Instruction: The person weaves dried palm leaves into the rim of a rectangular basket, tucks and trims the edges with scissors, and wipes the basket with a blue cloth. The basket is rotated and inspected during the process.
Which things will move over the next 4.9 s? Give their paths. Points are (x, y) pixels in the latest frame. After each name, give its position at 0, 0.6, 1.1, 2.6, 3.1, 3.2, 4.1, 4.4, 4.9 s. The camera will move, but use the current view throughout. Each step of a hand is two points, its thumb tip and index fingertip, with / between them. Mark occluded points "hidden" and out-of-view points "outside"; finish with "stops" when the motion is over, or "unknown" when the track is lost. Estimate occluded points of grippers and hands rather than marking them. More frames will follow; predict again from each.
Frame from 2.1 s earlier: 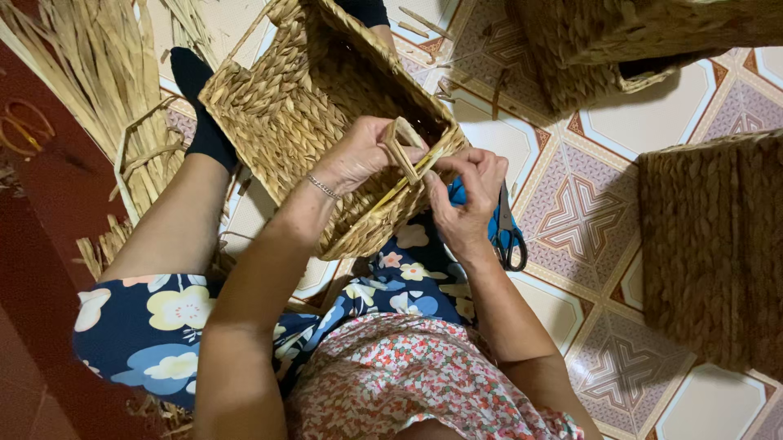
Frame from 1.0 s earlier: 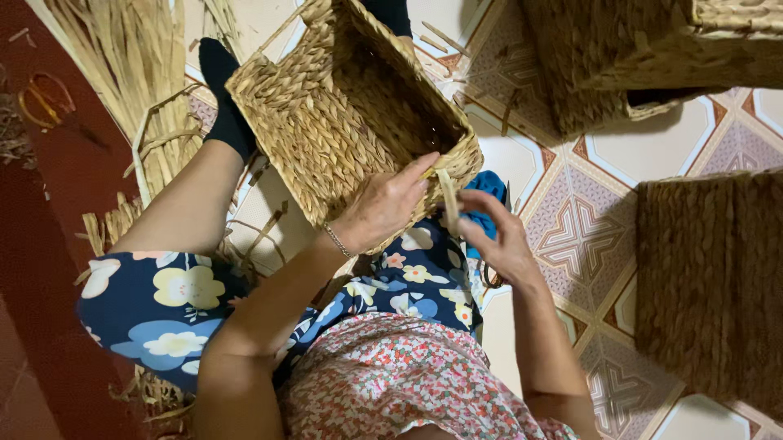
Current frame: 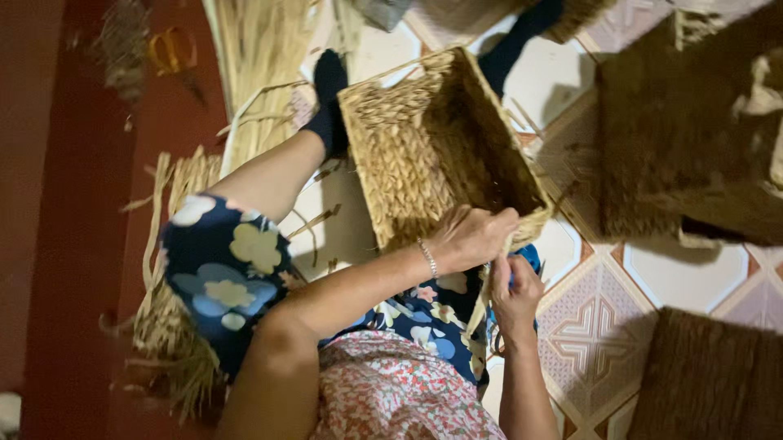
rectangular woven basket: (440, 153) (434, 155) (443, 162) (479, 153) (462, 157) (458, 155) (453, 176) (451, 161) (462, 176)
dried palm leaf strip: (487, 281) (500, 289) (478, 165) (514, 235) (508, 240) (510, 245) (515, 246) (504, 254) (484, 239)
left hand: (510, 230)/(510, 226) (492, 234)/(503, 216) (505, 190)/(506, 197) (498, 240)/(515, 210) (500, 232)/(512, 216) (503, 236)/(517, 217) (485, 202)/(466, 156) (472, 259)/(484, 231) (468, 233)/(473, 227)
right hand: (501, 259)/(501, 271) (515, 262)/(505, 275) (520, 210)/(526, 205) (515, 247)/(507, 260) (505, 251)/(504, 268) (506, 258)/(507, 277) (509, 243)/(506, 251) (496, 270)/(505, 279) (475, 277)/(471, 290)

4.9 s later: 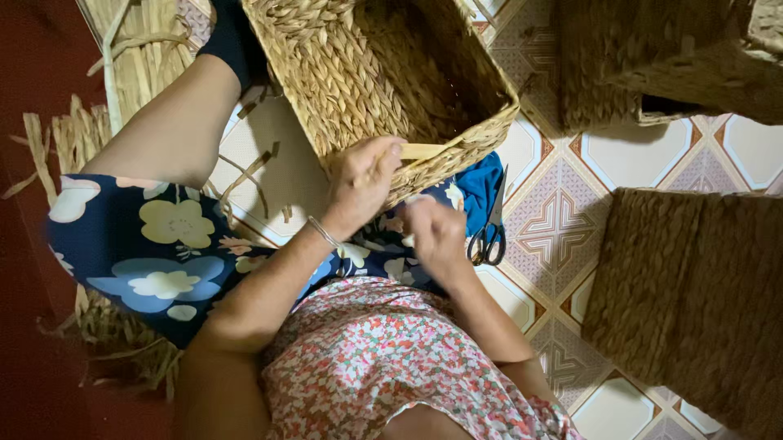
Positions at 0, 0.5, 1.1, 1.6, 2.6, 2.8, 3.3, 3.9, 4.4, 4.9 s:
rectangular woven basket: (382, 76) (389, 76) (389, 80) (386, 81) (386, 79) (386, 80) (392, 79) (407, 47) (408, 60) (402, 60)
dried palm leaf strip: (418, 152) (426, 166) (419, 178) (406, 158) (412, 166) (412, 169) (411, 162) (426, 125) (440, 134) (431, 145)
left hand: (399, 148)/(404, 140) (388, 145)/(375, 99) (405, 189)/(420, 159) (399, 153)/(400, 150) (415, 172)/(412, 143) (423, 192)/(420, 128) (402, 162)/(401, 160) (422, 120)/(428, 113) (426, 129)/(414, 129) (426, 154)/(433, 104)
right hand: (411, 198)/(409, 213) (419, 174)/(422, 177) (403, 198)/(416, 207) (440, 139)/(451, 139) (421, 148)/(440, 144) (423, 150)/(440, 143) (476, 122)/(465, 108) (491, 56)/(488, 43) (470, 132)/(472, 121) (438, 144)/(432, 144)

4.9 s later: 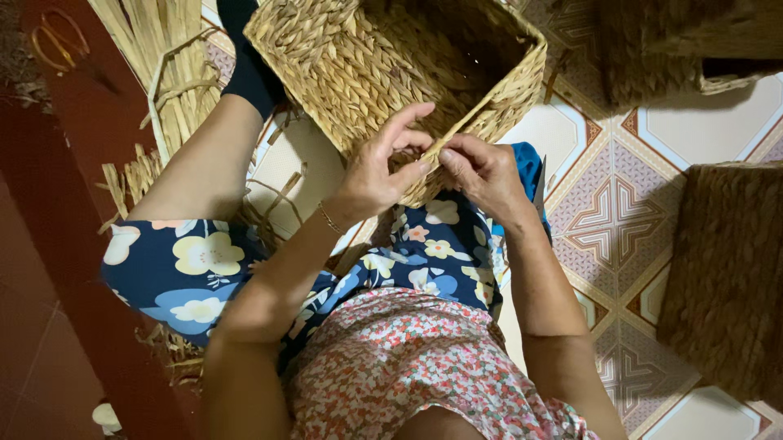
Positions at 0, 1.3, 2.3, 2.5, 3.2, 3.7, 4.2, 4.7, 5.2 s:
left hand: (427, 166)/(428, 114) (407, 170)/(413, 165) (415, 166)/(410, 170) (412, 167)/(407, 171) (413, 174)/(404, 177) (412, 174)/(405, 175) (409, 174)/(403, 178) (410, 176)/(407, 174) (408, 161)/(412, 164)
right hand: (443, 152)/(439, 151) (446, 183)/(440, 169) (433, 175)/(435, 176) (436, 172)/(435, 174) (440, 176)/(439, 180) (427, 172)/(433, 173) (426, 165)/(446, 150) (425, 167)/(448, 153) (428, 164)/(446, 159)

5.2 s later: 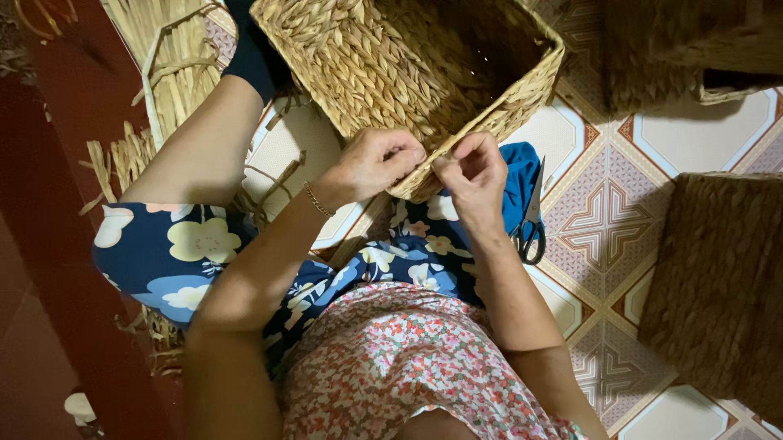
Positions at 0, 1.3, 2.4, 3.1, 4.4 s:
dried palm leaf strip: (440, 156) (440, 151) (434, 158) (437, 159) (419, 173)
left hand: (419, 154)/(423, 158) (427, 148)/(429, 145) (416, 178)/(411, 171) (415, 183)/(407, 170) (400, 180)/(396, 176)
right hand: (440, 159)/(460, 155) (438, 160)/(458, 153) (437, 170)/(456, 145) (442, 169)/(456, 148) (422, 181)/(450, 146)

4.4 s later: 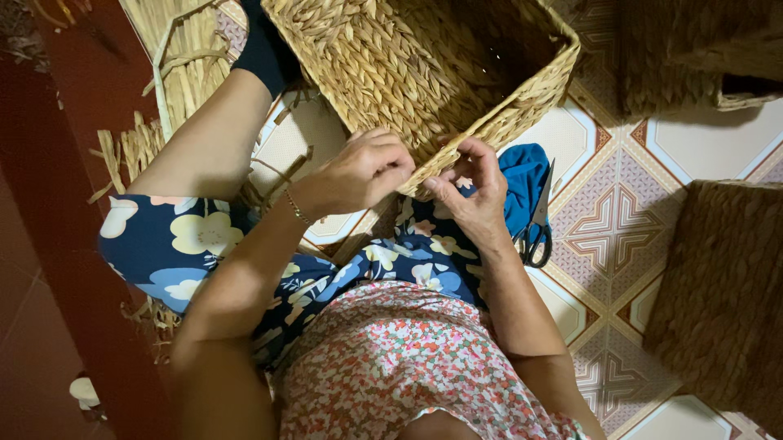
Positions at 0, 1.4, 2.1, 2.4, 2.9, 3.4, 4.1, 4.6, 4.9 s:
rectangular woven basket: (418, 71) (416, 83) (375, 92) (358, 89) (383, 82) (375, 84) (360, 78) (348, 77) (348, 77)
black-handled scissors: (538, 225) (538, 225) (532, 223) (592, 185) (456, 144) (379, 148) (461, 113) (535, 209) (444, 251)
left hand: (407, 178)/(403, 174) (402, 176)/(408, 174) (401, 158)/(396, 166) (397, 156)/(391, 165) (405, 167)/(411, 170) (415, 171)/(426, 165) (418, 138)/(413, 142) (380, 180)/(376, 174) (382, 176)/(381, 179)
right hand: (428, 181)/(457, 146) (520, 189)/(526, 183) (522, 247)/(555, 225) (614, 228)/(614, 205) (532, 175)/(507, 139) (450, 181)/(478, 155) (531, 166)/(514, 119) (598, 231)/(568, 203) (494, 273)/(481, 239)

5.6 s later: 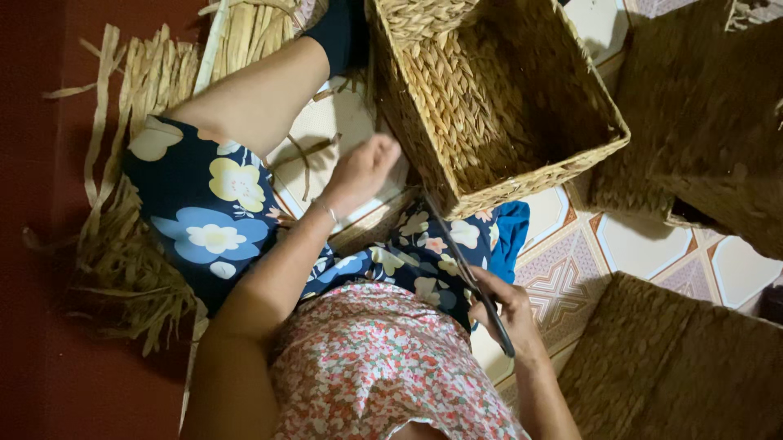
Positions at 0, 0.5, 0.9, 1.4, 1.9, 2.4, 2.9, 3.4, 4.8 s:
rectangular woven basket: (495, 98) (485, 86) (507, 89) (512, 95) (521, 99) (502, 87) (474, 79) (496, 60) (481, 65)
black-handled scissors: (472, 281) (517, 272) (559, 253) (591, 215) (592, 189) (573, 127) (555, 120) (592, 154) (523, 155)
left hand: (398, 146)/(389, 158) (413, 78)/(377, 68) (395, 53)/(385, 74) (398, 74)/(381, 75) (398, 109)/(394, 64) (350, 81)/outside (328, 87)/outside (329, 60)/outside (423, 43)/(400, 30)
right hand: (465, 306)/(471, 271) (507, 296)/(508, 262) (535, 262)/(542, 248) (583, 205)/(579, 205) (590, 181)/(582, 176) (542, 150)/(528, 123) (540, 137)/(520, 118) (557, 168)/(568, 155) (521, 198)/(543, 156)

